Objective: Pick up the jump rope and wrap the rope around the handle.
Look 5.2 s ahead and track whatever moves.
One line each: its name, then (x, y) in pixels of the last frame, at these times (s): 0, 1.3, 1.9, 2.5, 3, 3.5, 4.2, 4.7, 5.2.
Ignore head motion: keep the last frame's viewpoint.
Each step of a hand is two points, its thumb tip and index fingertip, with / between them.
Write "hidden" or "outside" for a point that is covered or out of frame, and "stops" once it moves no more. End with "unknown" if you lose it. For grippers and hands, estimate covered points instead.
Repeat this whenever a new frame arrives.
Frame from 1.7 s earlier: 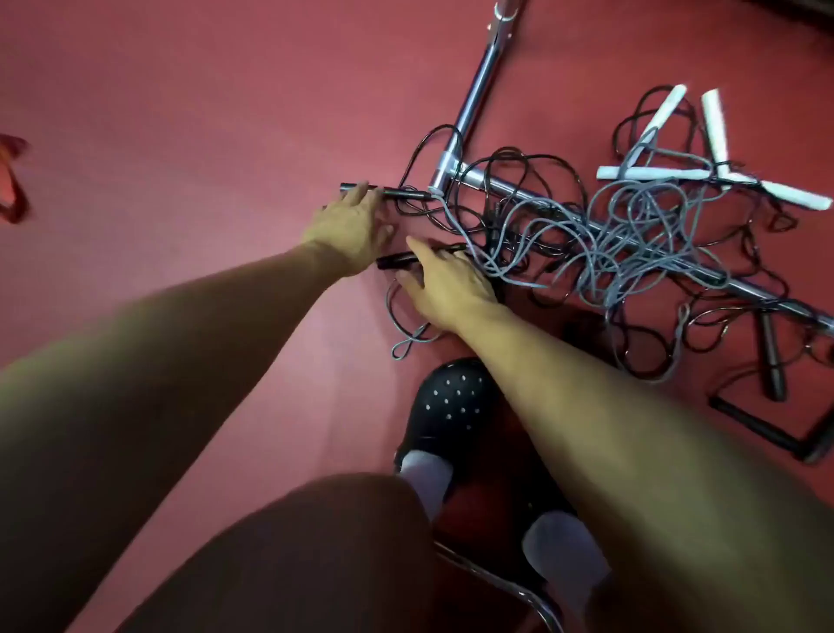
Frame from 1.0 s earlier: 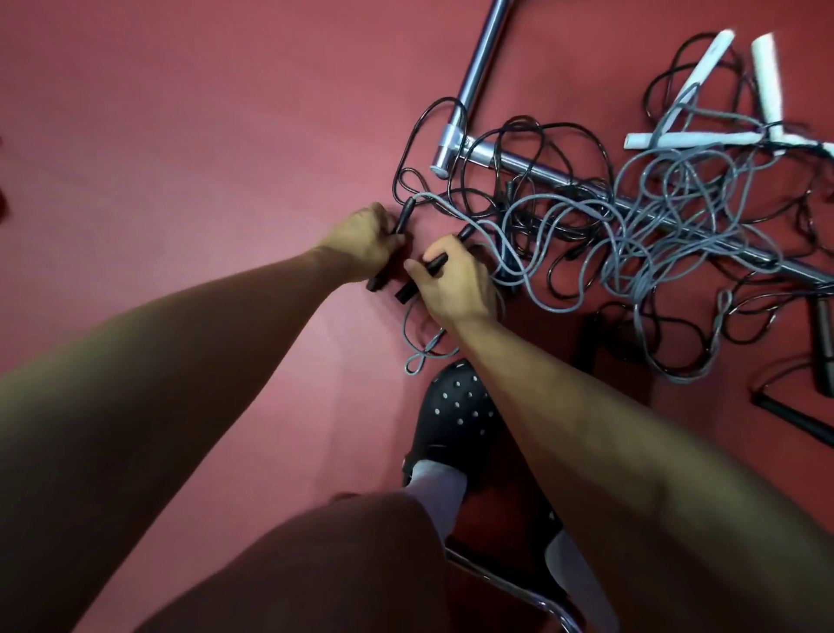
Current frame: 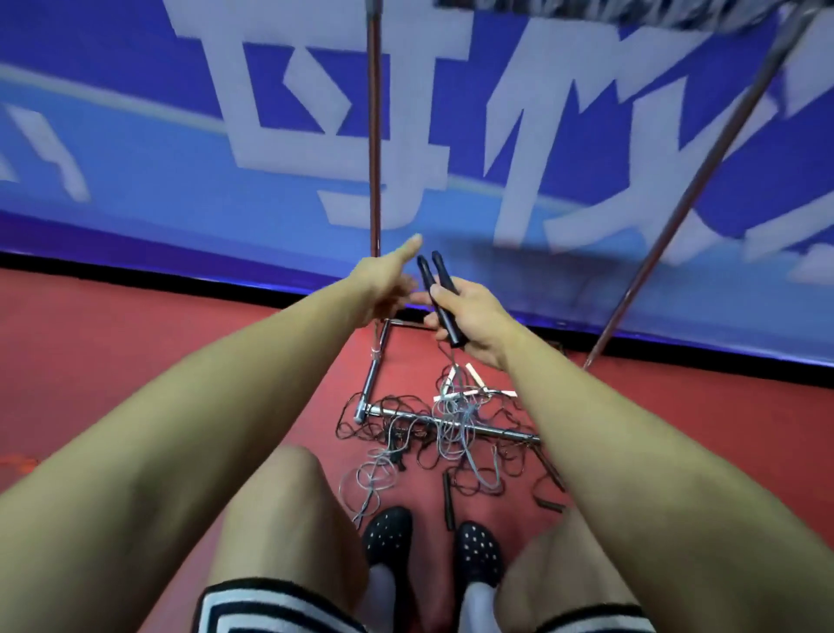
gray jump rope with black handles: (443, 300) (521, 209) (470, 310) (455, 331) (450, 362) (483, 322) (550, 316) (533, 328) (458, 425)
left hand: (423, 241)/(413, 285) (460, 140)/(451, 175) (443, 279)/(451, 300) (419, 290)/(429, 294) (438, 299)/(446, 296) (399, 275)/(422, 293) (456, 366)/(458, 388) (470, 385)/(446, 395) (479, 371)/(456, 379)
right hand: (430, 288)/(423, 289) (558, 169)/(544, 209) (509, 276)/(489, 287) (443, 302)/(428, 321) (430, 361)/(421, 372) (484, 338)/(454, 337) (540, 318)/(536, 309) (527, 331)/(517, 326) (459, 443)/(460, 438)

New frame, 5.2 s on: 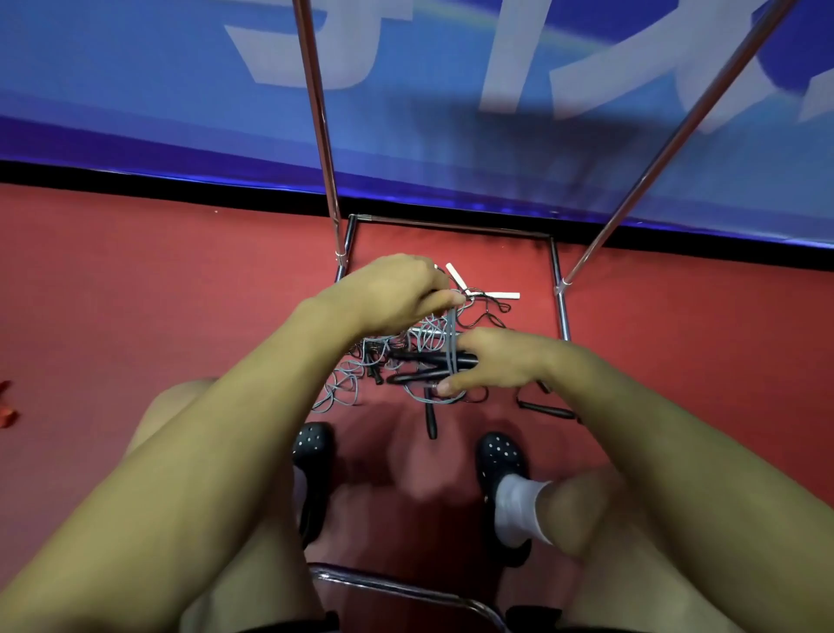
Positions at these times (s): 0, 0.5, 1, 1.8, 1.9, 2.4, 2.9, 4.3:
gray jump rope with black handles: (437, 367) (455, 274) (481, 232) (477, 229) (473, 231) (447, 241) (466, 241) (460, 505)
left hand: (463, 298)/(432, 307) (425, 250)/(419, 265) (461, 257)/(473, 273) (466, 248)/(449, 277) (463, 251)/(446, 284) (460, 235)/(446, 289) (471, 250)/(457, 303) (433, 543)/(432, 601)
right hand: (439, 385)/(439, 376) (473, 294)/(459, 284) (489, 240)/(476, 249) (482, 257)/(483, 235) (477, 266)/(484, 243) (458, 274)/(467, 256) (472, 291)/(489, 265) (446, 537)/(444, 505)

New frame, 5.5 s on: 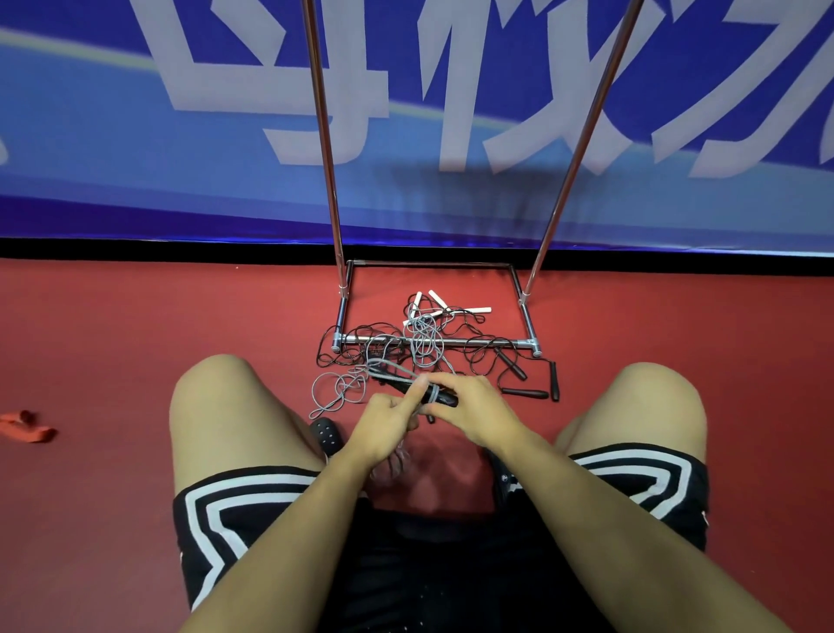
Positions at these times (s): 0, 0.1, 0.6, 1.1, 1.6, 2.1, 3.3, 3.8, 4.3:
left hand: (426, 377)/(402, 421) (422, 374)/(406, 423) (422, 377)/(414, 417) (430, 386)/(433, 425) (430, 382)/(419, 423) (429, 388)/(425, 427) (442, 403)/(439, 428) (443, 409)/(444, 430) (436, 395)/(430, 432)
right hand: (420, 408)/(419, 378) (418, 410)/(417, 375) (430, 397)/(427, 376) (436, 410)/(428, 402) (429, 386)/(423, 368) (440, 380)/(433, 384) (436, 426)/(441, 394) (437, 395)/(442, 401) (432, 388)/(434, 398)

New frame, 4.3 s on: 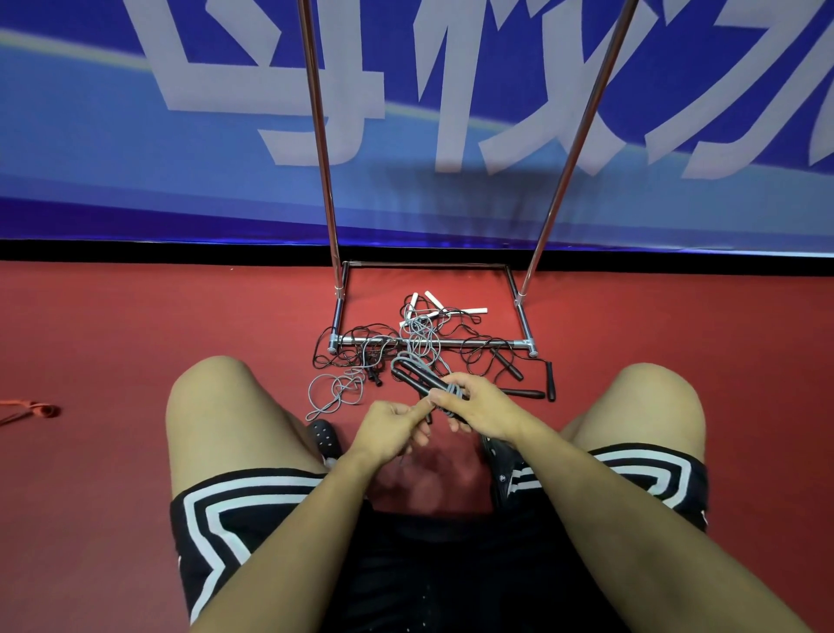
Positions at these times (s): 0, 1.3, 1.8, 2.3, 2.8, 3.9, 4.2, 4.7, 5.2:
gray jump rope with black handles: (431, 382) (433, 384) (437, 387) (449, 381) (448, 385) (442, 389) (444, 394) stops
left hand: (435, 395)/(428, 433) (427, 400)/(434, 427) (428, 401)/(426, 428) (420, 396)/(426, 421) (414, 406)/(426, 414) (431, 390)/(437, 419) (439, 396)/(435, 426) (442, 405)/(435, 436) (436, 393)/(427, 442)
right hand: (431, 388)/(433, 399) (426, 407)/(434, 382) (423, 412)/(437, 382) (432, 409)/(438, 383) (453, 381)/(442, 391) (433, 414)/(439, 385) (425, 423)/(437, 398) (428, 430)/(440, 417) (436, 415)/(433, 405)

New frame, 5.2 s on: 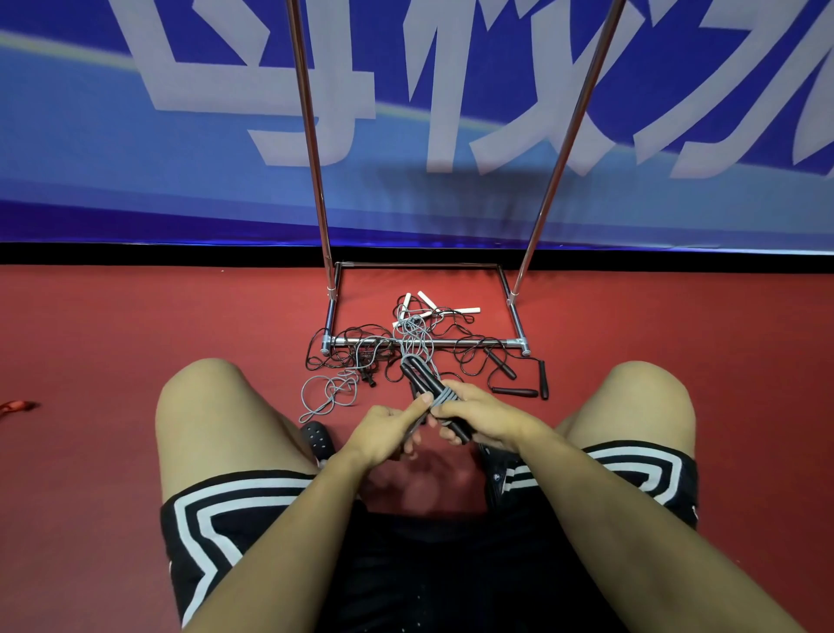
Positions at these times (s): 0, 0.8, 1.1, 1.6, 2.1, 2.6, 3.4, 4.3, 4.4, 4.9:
gray jump rope with black handles: (438, 395) (435, 399) (430, 393) (425, 386) (429, 400) (442, 385) (436, 390) (443, 397) (441, 397) (452, 381)
left hand: (429, 393)/(421, 442) (429, 399)/(417, 436) (427, 398)/(417, 433) (414, 391)/(421, 420) (428, 395)/(429, 433) (423, 384)/(425, 433) (409, 391)/(428, 411) (434, 392)/(429, 427) (431, 393)/(420, 439) (419, 393)/(419, 418)
right hand: (429, 415)/(426, 405) (422, 405)/(428, 409) (425, 389)/(424, 399) (426, 392)/(421, 383) (421, 431)/(434, 393) (431, 413)/(436, 398) (435, 385)/(425, 390) (425, 416)/(425, 408) (424, 417)/(423, 404) (438, 377)/(442, 390)

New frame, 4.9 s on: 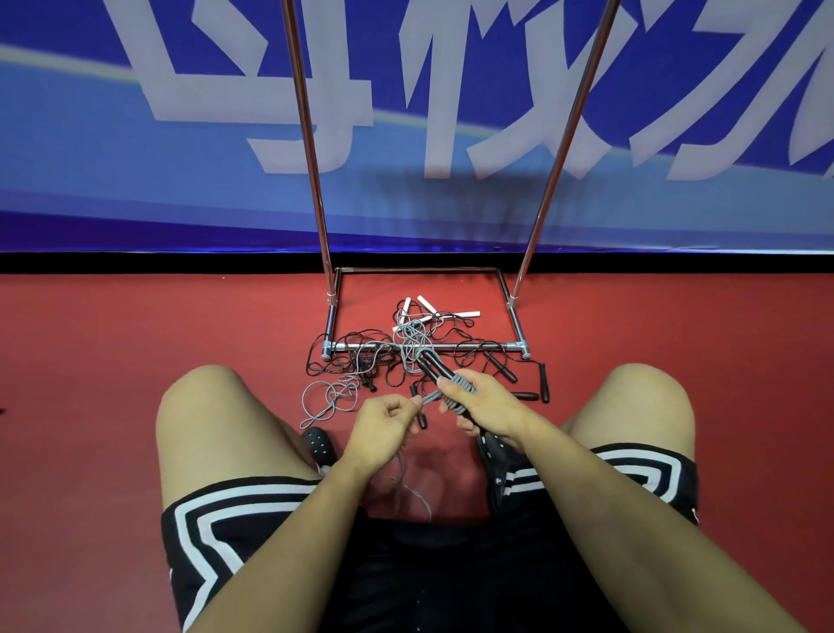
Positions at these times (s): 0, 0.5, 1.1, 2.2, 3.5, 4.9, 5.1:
gray jump rope with black handles: (451, 385) (441, 397) (437, 406) (441, 410) (438, 420) (439, 406) (438, 416)
right hand: (437, 382)/(441, 394) (437, 387)/(427, 392) (422, 426)/(433, 398) (431, 398)/(424, 406) (419, 434)/(418, 414) (427, 398)/(428, 400) (429, 392)/(416, 405)

